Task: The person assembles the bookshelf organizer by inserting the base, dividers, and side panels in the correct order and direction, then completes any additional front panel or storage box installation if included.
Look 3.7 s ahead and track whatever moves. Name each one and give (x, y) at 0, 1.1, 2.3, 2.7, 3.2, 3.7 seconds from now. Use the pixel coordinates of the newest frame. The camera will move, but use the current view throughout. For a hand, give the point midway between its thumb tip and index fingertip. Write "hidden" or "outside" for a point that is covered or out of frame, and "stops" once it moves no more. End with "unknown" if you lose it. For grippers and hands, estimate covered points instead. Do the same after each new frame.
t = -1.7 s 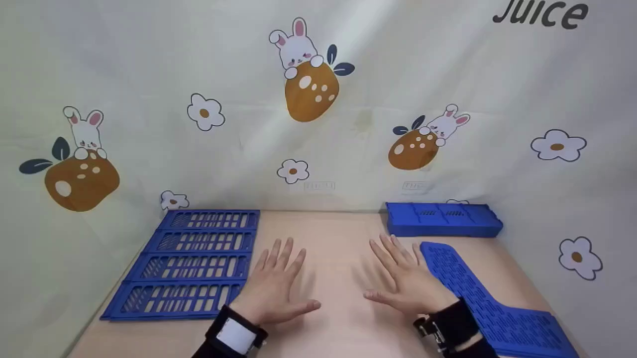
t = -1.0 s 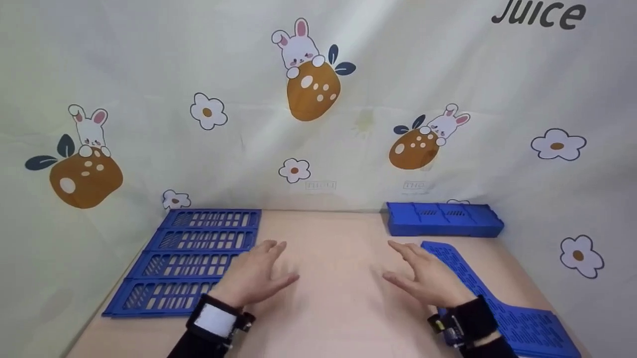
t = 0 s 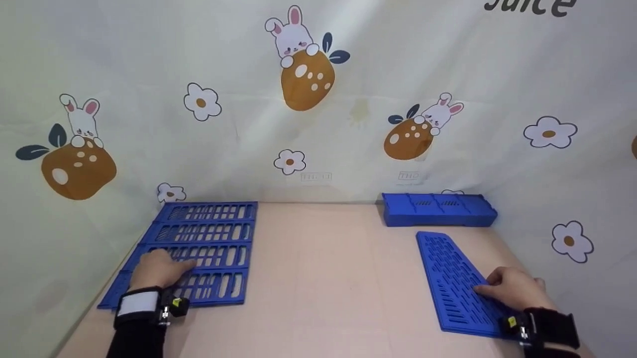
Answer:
blue slotted base panel: (197, 246) (316, 283) (327, 308) stops
blue L-shaped divider: (466, 291) (468, 274) (405, 222) (392, 224) (391, 221) (365, 222)
left hand: (180, 269) (310, 300) (325, 334) (322, 332) (315, 326) (319, 331)
right hand: (477, 289) (477, 263) (419, 228) (407, 229) (437, 236) (418, 236)

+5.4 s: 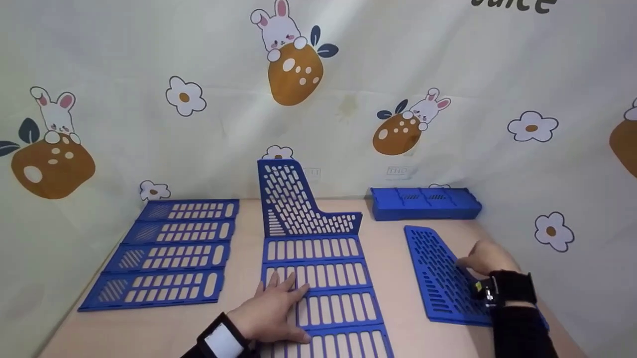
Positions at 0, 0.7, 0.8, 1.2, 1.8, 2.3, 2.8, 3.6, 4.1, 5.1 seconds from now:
blue L-shaped divider: hidden (454, 283) (450, 277) (410, 232) (401, 231) (379, 229) (384, 230) (355, 232) (313, 231) (297, 217)
blue L-shaped divider: hidden hidden (456, 306) (456, 306) (456, 306) (456, 306) (456, 306) (456, 306) (456, 306) (454, 281)

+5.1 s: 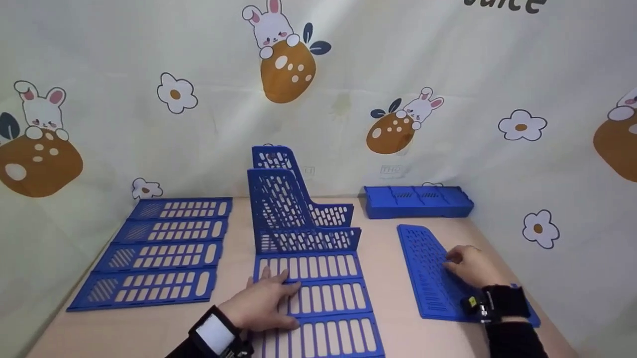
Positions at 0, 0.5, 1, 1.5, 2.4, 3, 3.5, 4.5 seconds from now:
blue slotted base panel: (310, 281) (308, 273) (308, 273) (309, 274) (308, 274) (307, 275) (309, 263) (310, 259)
blue L-shaped divider: (443, 280) (443, 282) (435, 256) (401, 240) (357, 242) (291, 243) (294, 229) (294, 229)
blue L-shaped divider: hidden hidden (440, 296) (440, 296) (440, 296) (440, 296) (440, 283) (435, 270)
left hand: (298, 308) (299, 314) (297, 330) (298, 330) (296, 330) (296, 332) (299, 318) (286, 316)
right hand: (437, 265) (454, 273) (438, 241) (411, 233) (417, 253) (359, 261) (440, 263) (441, 251)

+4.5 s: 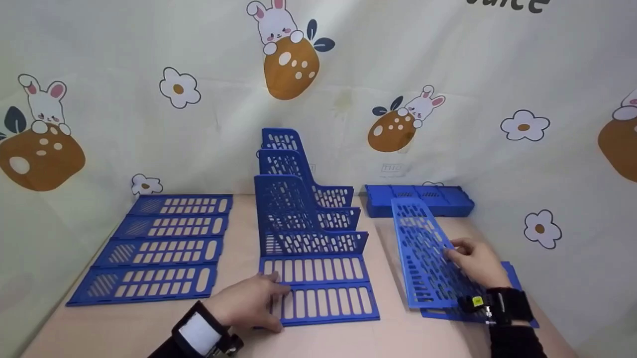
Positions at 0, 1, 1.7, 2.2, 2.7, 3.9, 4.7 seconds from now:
blue L-shaped divider: (438, 268) (407, 248) (366, 256) (301, 257) (300, 255) (299, 229) (299, 229)
blue L-shaped divider: (448, 314) (448, 314) (448, 314) (448, 314) (448, 314) (431, 254) (395, 268)
left hand: (286, 314) (253, 301) (255, 299) (256, 299) (263, 298) (259, 289) (258, 288)
right hand: (443, 250) (417, 243) (417, 270) (367, 276) (364, 272) (432, 258) (399, 278)

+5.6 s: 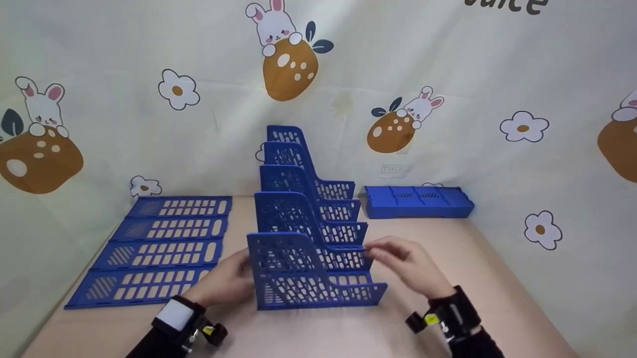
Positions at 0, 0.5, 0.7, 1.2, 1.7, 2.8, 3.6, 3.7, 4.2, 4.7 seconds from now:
blue slotted base panel: (314, 249) (321, 250) (333, 239) (396, 233) (425, 244) (463, 248) (466, 248) (467, 246) (467, 247) (461, 245)
blue back panel with oval holes: (161, 242) (161, 242) (161, 242) (161, 243) (162, 244) (248, 282) (253, 284) stops
blue L-shaped divider: (288, 136) (288, 136) (293, 169) (334, 180) (352, 204) (376, 210) (387, 206) (385, 206) (380, 207) (370, 202)
blue L-shaped divider: (288, 156) (288, 156) (292, 189) (335, 207) (362, 234) (390, 240) (404, 232) (404, 231) (402, 234) (399, 227)
blue L-shaped divider: (289, 182) (289, 182) (291, 211) (340, 234) (376, 264) (407, 268) (425, 256) (426, 255) (425, 257) (421, 250)
blue L-shaped divider: (291, 217) (285, 233) (285, 242) (346, 269) (392, 296) (429, 301) (451, 282) (451, 281) (451, 283) (458, 284)
blue L-shaped divider: (301, 279) (289, 288) (287, 292) (360, 310) (427, 329) (469, 338) (483, 323) (484, 322) (486, 323) (516, 315)
right hand: (361, 257) (363, 270) (377, 257) (429, 232) (463, 242) (485, 184) (346, 210) (346, 204) (339, 203) (312, 230)

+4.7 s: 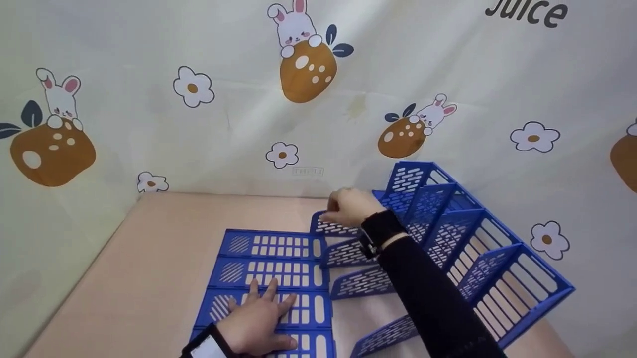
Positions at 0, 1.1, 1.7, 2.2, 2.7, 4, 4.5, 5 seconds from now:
blue slotted base panel: (472, 253) (465, 252) (466, 252) (467, 251) hidden (451, 252) stops
blue L-shaped divider: (383, 207) (370, 213) (369, 214) (369, 212) hidden (368, 212) stops
blue L-shaped divider: (408, 233) (396, 234) (391, 238) (391, 237) hidden (384, 238) stops
blue L-shaped divider: (431, 257) (423, 260) (425, 262) (418, 261) hidden (405, 263) (399, 267) (395, 268)
blue L-shaped divider: (468, 291) (466, 291) (466, 290) (468, 288) hidden (448, 294) stops
blue L-shaped divider: (526, 324) (526, 317) (527, 315) (526, 316) hidden (503, 329) stops
right hand: (324, 233) (326, 255) (343, 282) (339, 265) unknown

